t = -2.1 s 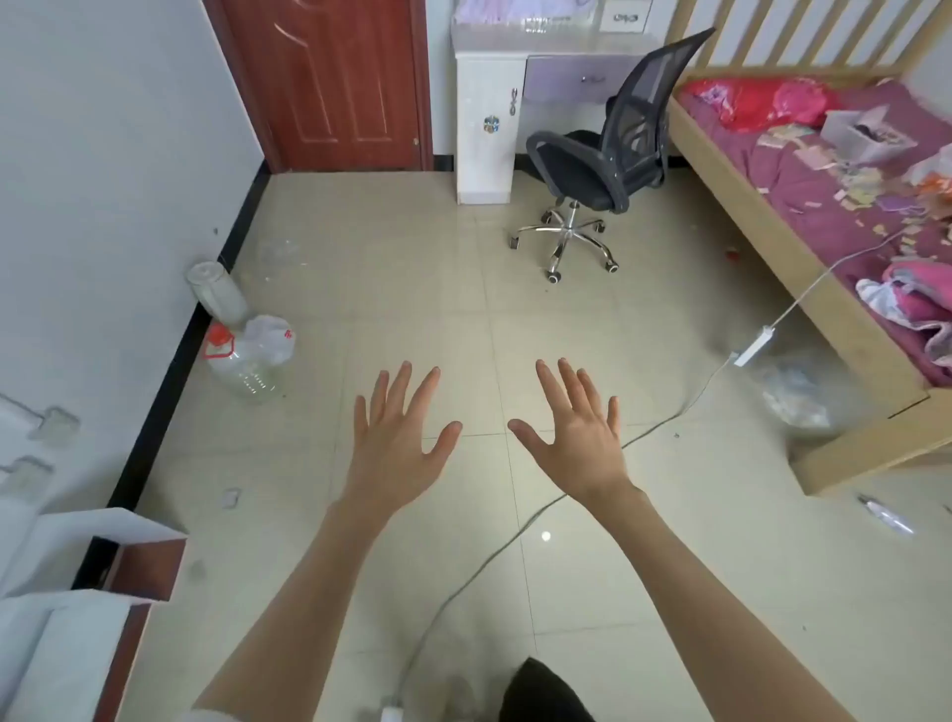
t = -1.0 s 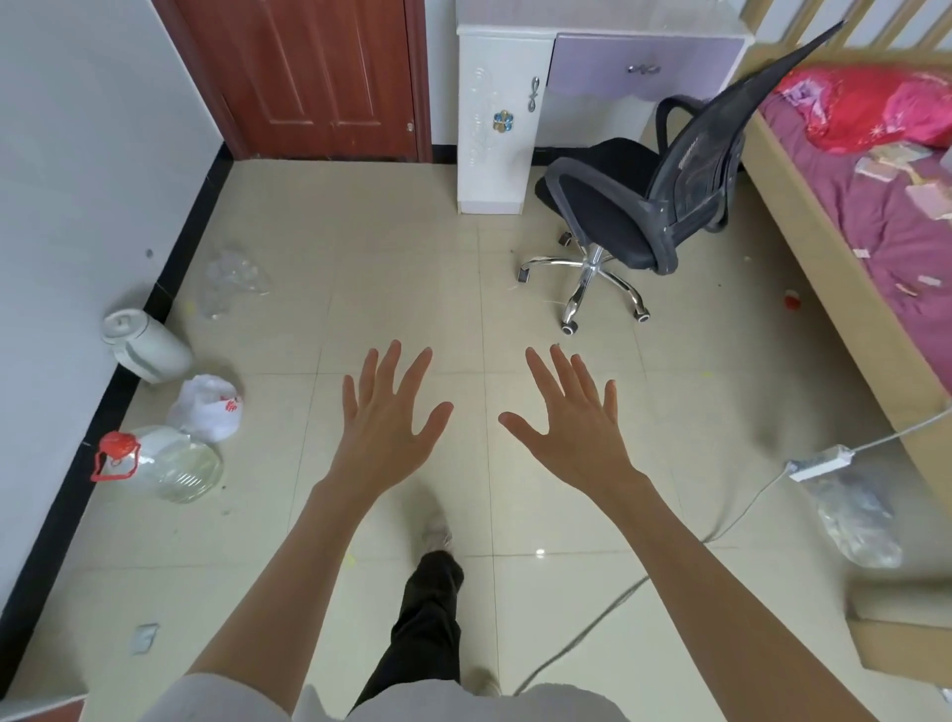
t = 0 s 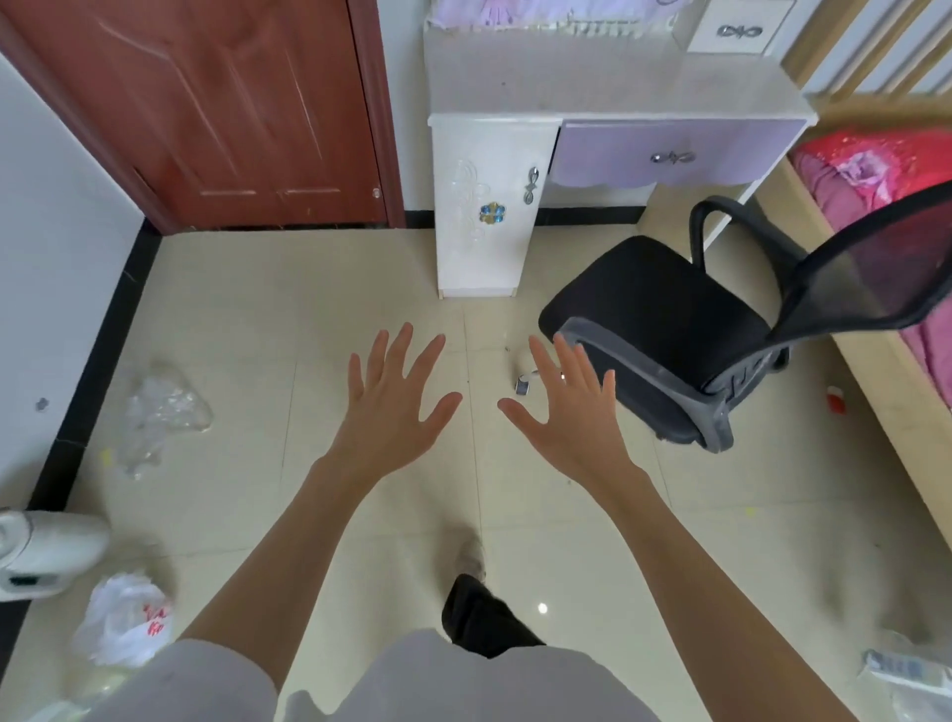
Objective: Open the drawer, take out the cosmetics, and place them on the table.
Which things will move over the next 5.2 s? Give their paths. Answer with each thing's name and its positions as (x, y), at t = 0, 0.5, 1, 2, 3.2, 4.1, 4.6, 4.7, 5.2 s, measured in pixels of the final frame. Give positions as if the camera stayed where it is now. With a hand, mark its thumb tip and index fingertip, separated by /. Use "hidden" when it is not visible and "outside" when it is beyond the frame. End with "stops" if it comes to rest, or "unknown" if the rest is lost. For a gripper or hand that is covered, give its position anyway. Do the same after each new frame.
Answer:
lilac-fronted drawer: (672, 155) (672, 155) (672, 155) (672, 155) (694, 168) (681, 185) stops
left hand: (457, 394)/(436, 332) (477, 198)/(465, 166) (482, 69)/(485, 57) (607, 129)/(618, 116) (606, 142)/(612, 122) (608, 141)/(611, 123) (581, 147)/(598, 127) (584, 147)/(601, 139) (576, 191)/(588, 184)
right hand: (499, 394)/(531, 332) (505, 211)/(533, 171) (511, 95)/(542, 67) (649, 141)/(646, 162) (683, 159)/(658, 178) (695, 167)/(667, 181) (658, 161)/(657, 168) (655, 158)/(657, 162) (624, 168)/(621, 178)

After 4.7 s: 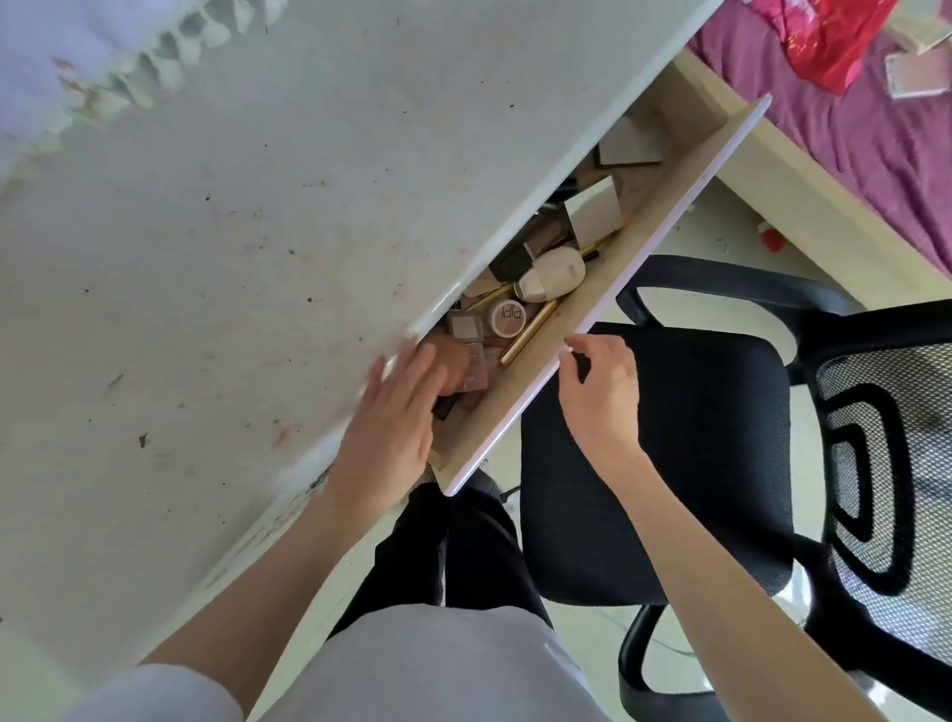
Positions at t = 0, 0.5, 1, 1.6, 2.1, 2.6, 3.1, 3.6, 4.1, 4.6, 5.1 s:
rounded pink compact: (449, 362) (449, 362) (463, 382) (327, 347) (103, 201) (89, 147) stops
square clear pink blush case: (474, 368) (474, 368) (494, 365) (408, 292) (194, 167) (171, 121) stops
navy lipstick tube: (445, 405) (445, 405) (445, 405) (445, 405) (445, 405) (445, 405) (445, 405) (445, 405) (467, 393) (469, 398) (438, 384)
dusty pink lip gloss: hidden hidden hidden (482, 396) (482, 396) (482, 396) (482, 396) (482, 396) (484, 392) (489, 394) (466, 384)
gold mascara tube: (530, 332) (530, 332) (530, 332) (530, 332) (530, 332) (530, 332) (530, 332) (530, 332) (514, 336) (500, 339) (487, 342)
left hand: (421, 414)/(434, 369) (448, 434)/(449, 391) (482, 390)/(431, 374) (327, 349)/(286, 332) (56, 204)/(57, 211) (154, 252)/(108, 211) (463, 416)/(474, 398) (482, 378)/(464, 366) (485, 391)/(470, 403) (488, 398)/(467, 399) (470, 374)/(466, 375)
right hand: (566, 353)/(567, 342) (495, 346)/(494, 345) (479, 350)/(493, 356) (423, 254)/(420, 253) (211, 153)/(223, 129) (240, 178)/(242, 122) (521, 346)/(513, 328) (506, 335)/(494, 300) (490, 371)/(494, 322) (502, 366)/(513, 337) (491, 347)/(493, 342)

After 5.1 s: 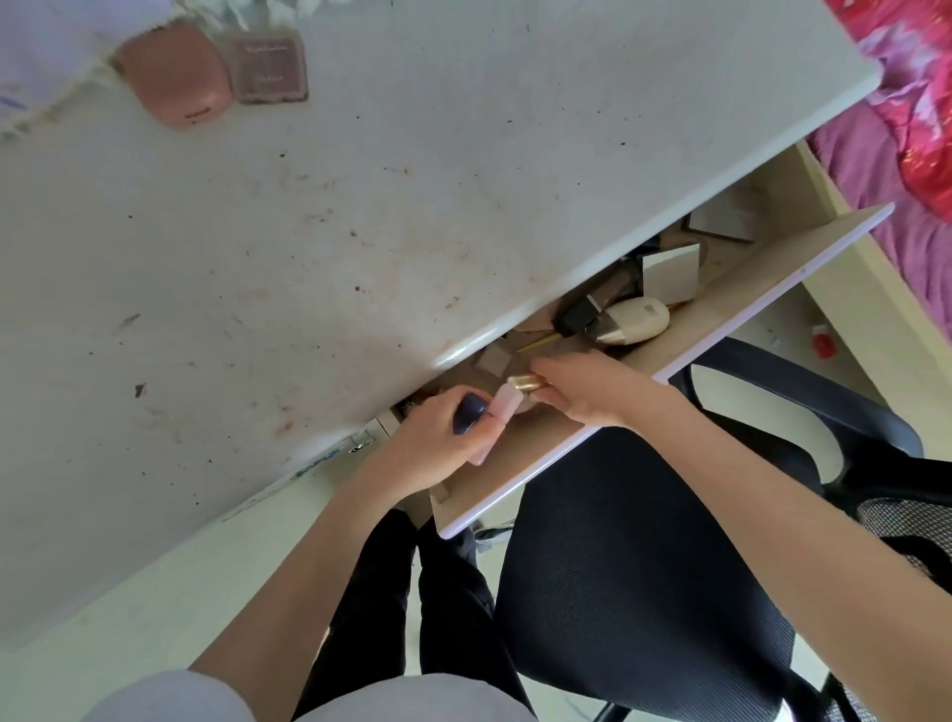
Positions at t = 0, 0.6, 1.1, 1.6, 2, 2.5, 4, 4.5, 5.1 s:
navy lipstick tube: (467, 414) (250, 287) (199, 157) stops
dusty pink lip gloss: (495, 421) (257, 244) (153, 122) (144, 121) stops
gold mascara tube: (530, 383) (465, 181) (366, 81) (340, 64) stops
long black makeup pencil: hidden (400, 260) (316, 148) (312, 133) stops
red makeup pencil: (453, 396) (453, 396) (453, 396) (453, 396) (453, 396) (453, 396) (337, 253) (271, 133) (283, 134)
slim peach makeup stick: (471, 396) (471, 396) (471, 396) (471, 396) (471, 396) (471, 396) (349, 241) (302, 116) (298, 135)
small round white jar: (528, 386) (528, 386) (528, 386) (528, 386) (528, 386) (524, 402) (473, 241) (369, 132) (370, 107)
left hand: (505, 414)/(500, 414) (262, 259)/(260, 256) (165, 153)/(157, 126) (149, 163)/(86, 135) (308, 298)/(280, 238) (454, 478)/(490, 440) (334, 289)/(331, 253) (271, 182)/(239, 88) (377, 261)/(392, 218)
right hand: (530, 387)/(532, 381) (435, 162)/(435, 157) (337, 75)/(332, 65) (325, 98)/(353, 86) (433, 282)/(425, 269) (532, 395)/(530, 380) (477, 229)/(481, 213) (379, 122)/(393, 117) (475, 248)/(454, 239)

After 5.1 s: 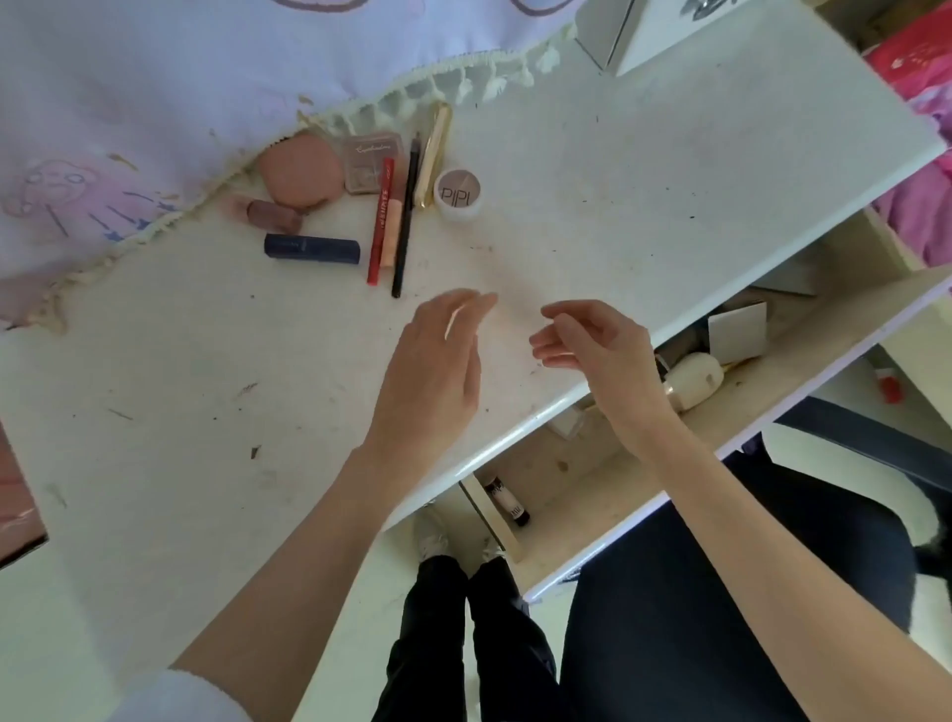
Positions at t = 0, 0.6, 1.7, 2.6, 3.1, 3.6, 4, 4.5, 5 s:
small white tube with black ends: (507, 502) hidden (544, 506) (339, 325) (350, 275) (346, 262) (361, 258) stops
white oval bottle: (692, 381) (706, 373) (649, 421) (507, 223) (486, 174) (460, 172) stops
brown foundation bottle with black cap: (678, 359) (678, 359) (631, 400) (543, 165) (503, 85) (489, 121) stops
bunch of yellow and black makeup brushes: hidden hidden hidden (647, 389) (647, 389) (647, 389) (647, 389) (647, 389) (641, 412)
left hand: (472, 335)/(487, 295) (520, 508)/(529, 505) (536, 498)/(540, 492) (342, 317)/(327, 290) (342, 296)/(339, 276) (329, 296)/(328, 270) (354, 293)/(333, 255) (594, 485)/(615, 463) (601, 429)/(607, 376)
right hand: (562, 321)/(543, 313) (671, 404)/(669, 358) (645, 436)/(632, 380) (483, 188)/(528, 193) (463, 103)/(520, 108) (504, 155)/(516, 130) (511, 300)/(526, 251) (668, 420)/(664, 413) (666, 394)/(655, 375)

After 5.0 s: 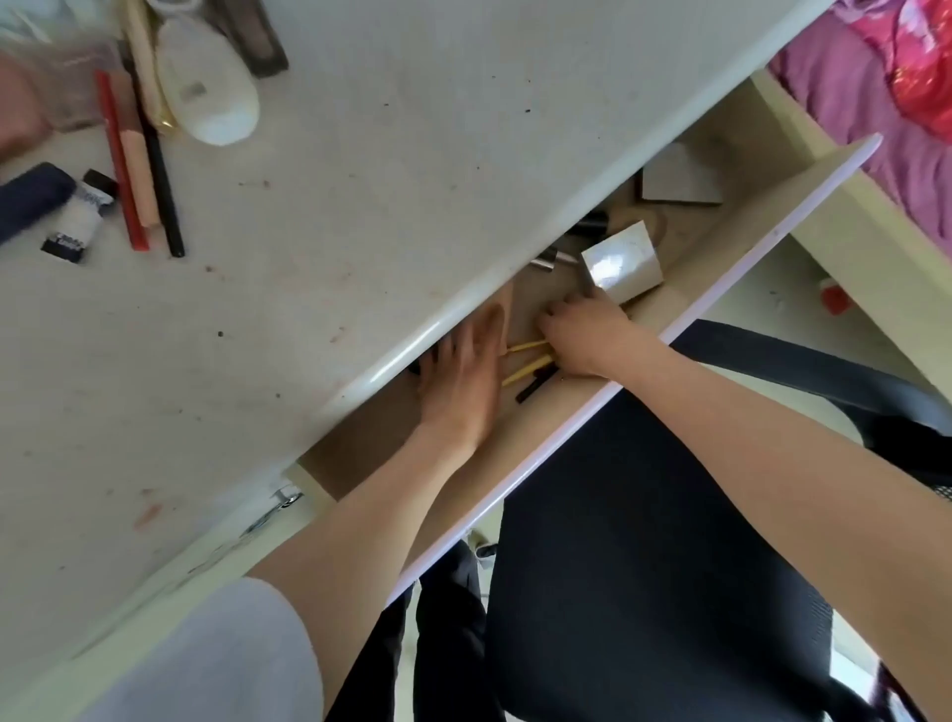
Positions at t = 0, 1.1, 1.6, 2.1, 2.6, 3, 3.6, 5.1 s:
wide peach cosmetic tube: (497, 310) (495, 370) (492, 382) (484, 388) (473, 394) (326, 324) (115, 160) (114, 56)
small white tube with black ends: hidden hidden hidden hidden (459, 490) (363, 429) (194, 260) (257, 191)
beige concealer with black cap: hidden hidden hidden hidden hidden hidden (151, 329) (110, 186)
bunch of yellow and black makeup brushes: (533, 365) (533, 376) (536, 381) (536, 378) (527, 387) (502, 318) (309, 121) (314, 88)
left hand: (484, 391)/(485, 329) (483, 387)/(466, 382) (477, 404)/(463, 395) (472, 419)/(457, 410) (464, 433)/(445, 414) (312, 354)/(297, 343) (57, 162)/(51, 145) (443, 445)/(483, 395)
right hand: (555, 340)/(545, 320) (553, 366)/(557, 358) (557, 362)/(566, 363) (571, 377)/(570, 382) (577, 386)/(574, 393) (500, 334)/(512, 363) (318, 152)/(280, 133) (583, 309)/(588, 283)

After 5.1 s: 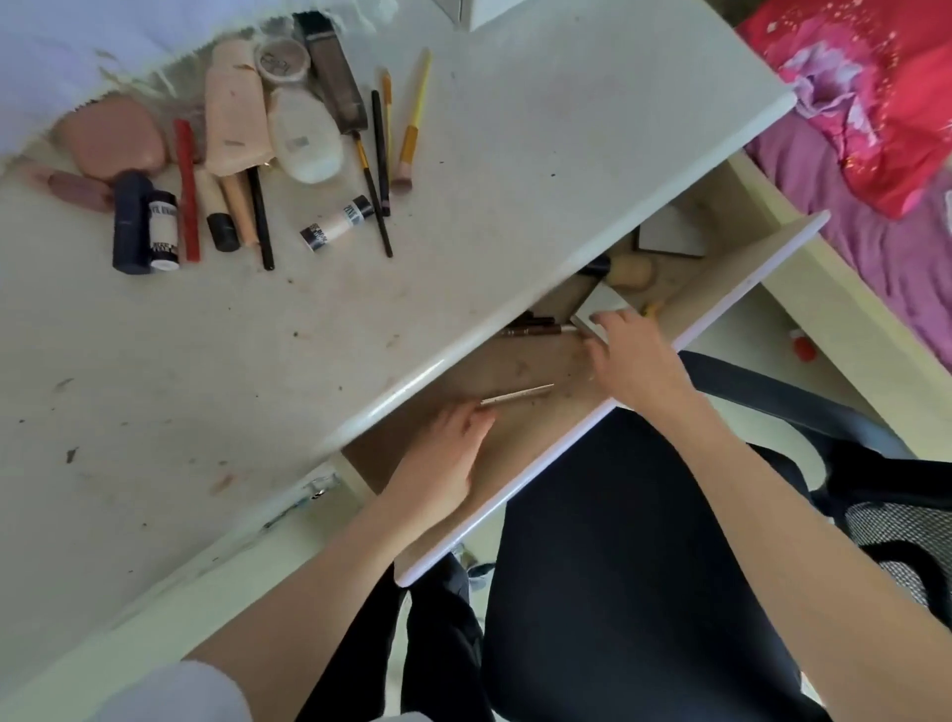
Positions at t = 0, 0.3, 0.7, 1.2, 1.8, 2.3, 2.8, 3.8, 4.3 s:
silver makeup pen: (516, 395) (517, 392) (510, 399) (502, 402) (512, 392) (473, 319) (312, 157) (352, 159) (352, 159)
square silver compact: (599, 310) (594, 303) (596, 292) (575, 296) (588, 289) (651, 274) (475, 121) (459, 101) (459, 101)
yellow makeup brush: hidden hidden (583, 359) (582, 365) (581, 372) (617, 356) (475, 209) (426, 180) (426, 180)
bunch of dark makeup pencils: (535, 326) (535, 326) (535, 326) (535, 326) (535, 326) (535, 326) (535, 326) (535, 326) (531, 399)
left hand: (464, 444)/(501, 402) (484, 407)/(490, 381) (487, 404)/(481, 400) (472, 422)/(474, 410) (490, 416)/(489, 407) (450, 356)/(457, 332) (281, 193)/(283, 152) (329, 249)/(342, 206) (483, 431)/(500, 407)
right hand: (589, 333)/(593, 312) (578, 335)/(618, 291) (600, 326)/(619, 284) (583, 322)/(596, 282) (593, 314)/(605, 280) (610, 321)/(621, 294) (433, 155)/(435, 145) (533, 244)/(518, 217) (573, 373)/(547, 352)

